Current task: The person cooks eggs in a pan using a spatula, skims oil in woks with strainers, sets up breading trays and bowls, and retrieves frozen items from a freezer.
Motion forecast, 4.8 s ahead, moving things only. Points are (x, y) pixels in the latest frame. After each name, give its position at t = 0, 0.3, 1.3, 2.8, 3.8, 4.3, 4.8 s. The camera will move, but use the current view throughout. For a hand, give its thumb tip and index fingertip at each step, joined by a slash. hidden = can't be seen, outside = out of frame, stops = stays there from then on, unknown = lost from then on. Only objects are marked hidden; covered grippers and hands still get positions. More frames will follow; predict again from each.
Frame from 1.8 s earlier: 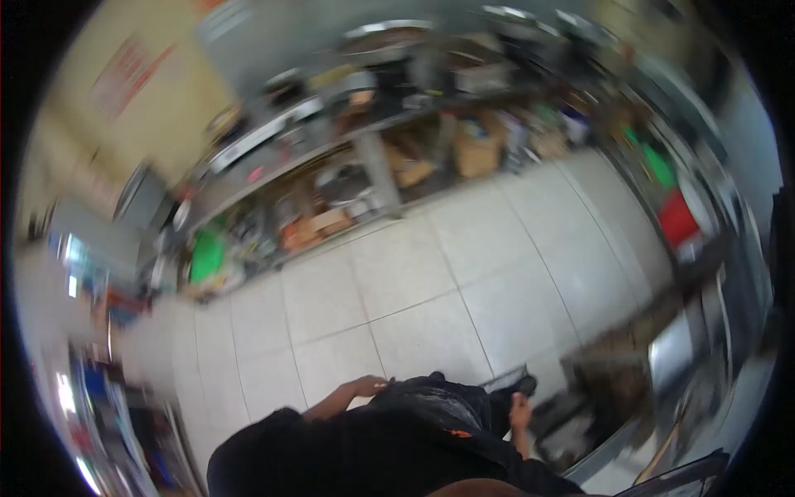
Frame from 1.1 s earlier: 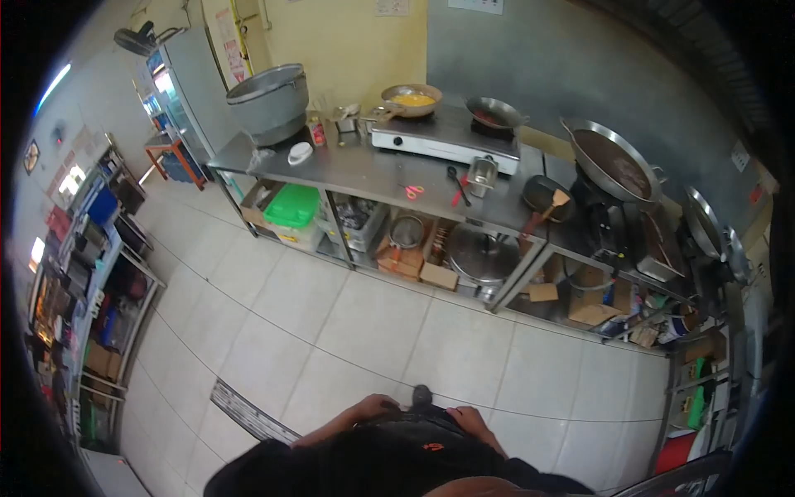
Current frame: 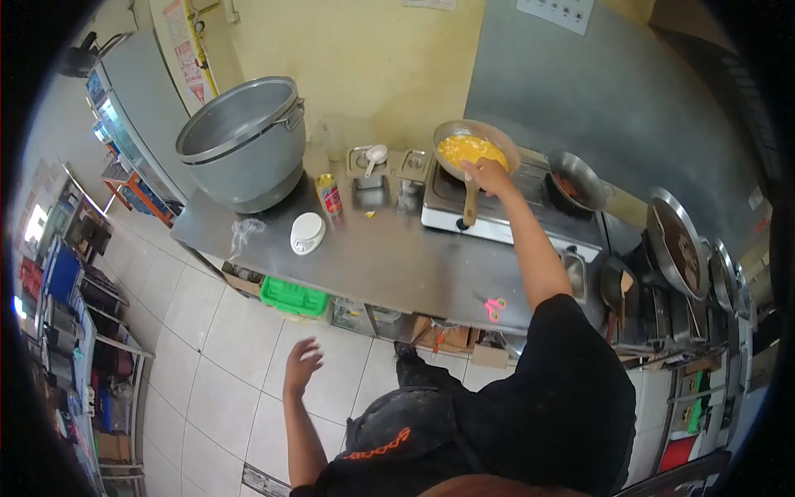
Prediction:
white spatula: (478, 166) (480, 156) (466, 133) stops
left hand: (323, 357)/(316, 341) (446, 238)/(443, 239) (478, 207)/(479, 214) stops
right hand: (465, 168)/(476, 178) (495, 170)/(491, 164) (492, 145)/(486, 138) (486, 150)/(482, 143) stops

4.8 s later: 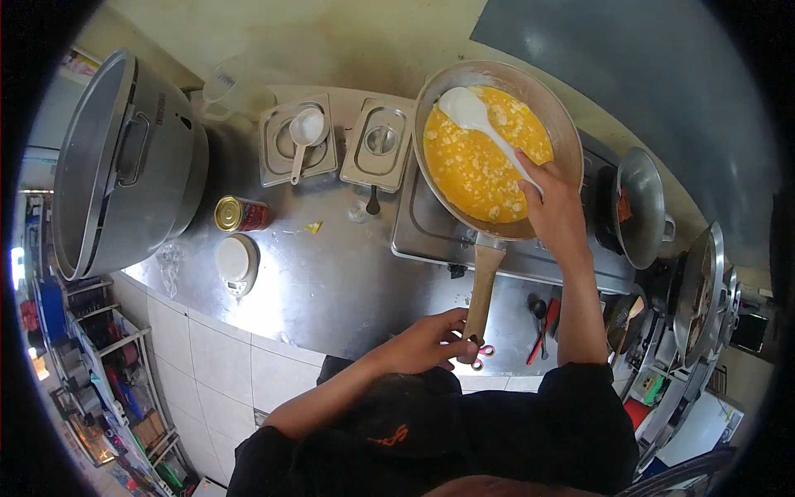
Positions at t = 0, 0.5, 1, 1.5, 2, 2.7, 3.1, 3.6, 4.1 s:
right hand: (531, 185)/(524, 155) (529, 186)/(523, 155) (528, 190)/(522, 159) (529, 191)/(522, 159) (530, 193)/(521, 161) (536, 176)/(527, 146) (538, 174)/(527, 144) stops

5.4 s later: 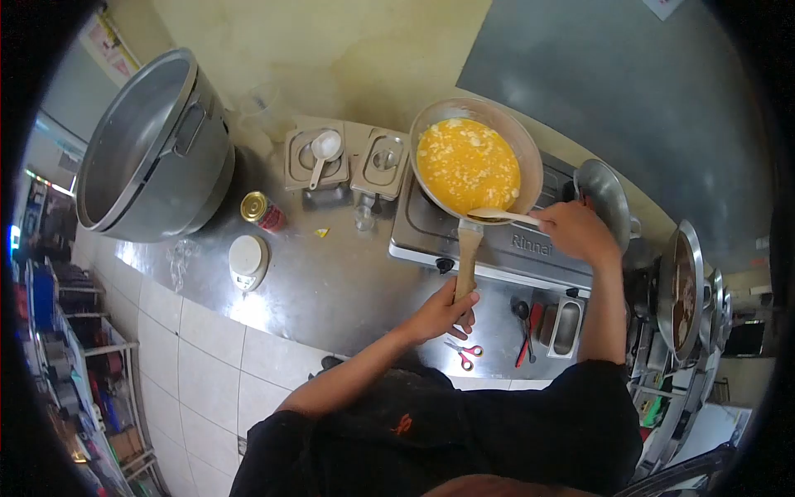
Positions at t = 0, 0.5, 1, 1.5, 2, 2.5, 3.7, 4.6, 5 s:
white spatula: (506, 216) (508, 159) (525, 145) (487, 124) (466, 159) (525, 123) (487, 166) (519, 189) (504, 141)
right hand: (550, 227)/(541, 216) (544, 175)/(532, 164) (562, 159)/(560, 155) (531, 133)/(516, 122) (521, 145)/(501, 144) (554, 119)/(557, 122) (512, 189)/(510, 189) (541, 216)/(539, 212) (531, 157)/(529, 153)

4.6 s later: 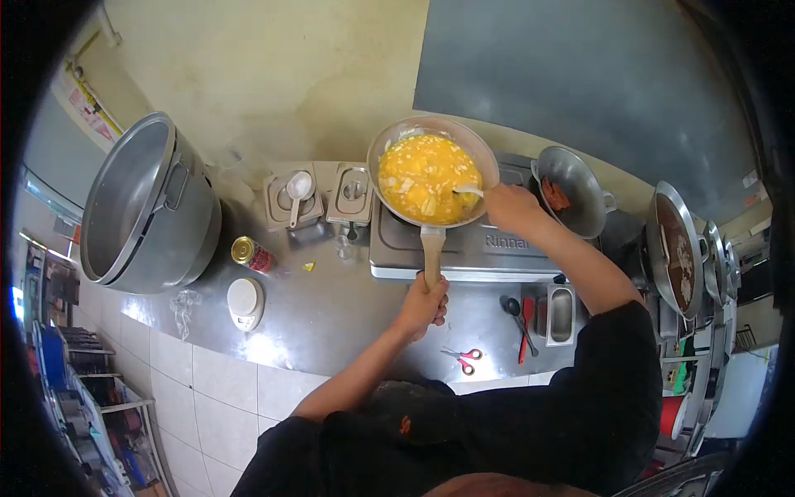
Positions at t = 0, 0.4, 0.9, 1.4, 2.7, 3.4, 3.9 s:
white spatula: (473, 190) (454, 149) (479, 199) (440, 176) (402, 173) (478, 196) (450, 169)
right hand: (499, 209)/(498, 207) (481, 158)/(480, 155) (514, 180)/(517, 183) (463, 191)/(464, 193) (426, 188)/(429, 191) (510, 191)/(511, 192) (470, 185)/(472, 186)

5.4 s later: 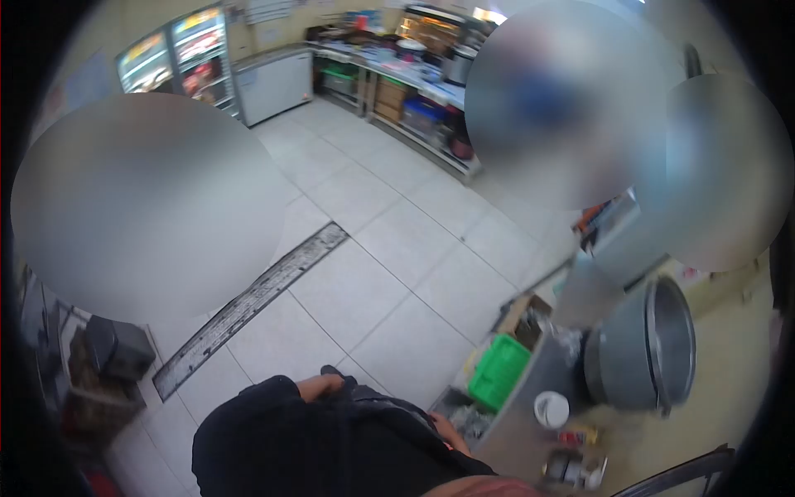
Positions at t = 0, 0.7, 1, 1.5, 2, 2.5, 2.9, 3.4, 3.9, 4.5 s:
left hand: (341, 389)/(343, 388) (270, 339)/(271, 341) (207, 301)/(203, 305) (201, 332)/(205, 337) (103, 264)/(105, 267) (113, 296)/(116, 298) (100, 291)/(103, 293) (58, 302)/(61, 305) (93, 256)/(99, 260) (134, 215)/(141, 215)
right hand: (423, 419)/(422, 416) (270, 298)/(274, 297) (208, 251)/(211, 253) (123, 157)/(117, 188) (94, 161)/(92, 174) (83, 205)/(83, 205) (69, 241)/(70, 243) (75, 259)/(77, 258) (59, 294)/(61, 297) (95, 284)/(97, 287)

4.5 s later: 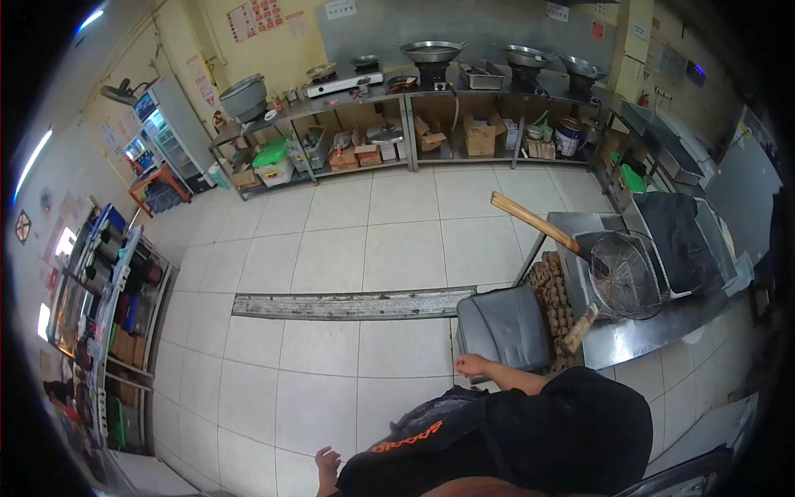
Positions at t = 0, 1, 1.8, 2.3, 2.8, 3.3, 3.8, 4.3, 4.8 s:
dial thermometer: hidden (540, 58) (540, 58) (540, 58) (540, 58) (540, 58) (541, 57) (502, 33) (454, 50)
left hand: (338, 454)/(330, 447) (344, 282)/(342, 282) (449, 126)/(452, 124) (438, 158)/(435, 161) (481, 106)/(482, 109) (534, 48)/(532, 46) (541, 57)/(539, 57) (502, 33)/(499, 32) (454, 49)/(450, 48)
right hand: (456, 372)/(455, 372) (428, 196)/(431, 201) (502, 132)/(500, 137) (471, 67)/(471, 71) (473, 70)/(476, 72) (507, 69)/(506, 73) (515, 74)/(512, 73) (522, 74)/(520, 76) (522, 68)/(520, 69)

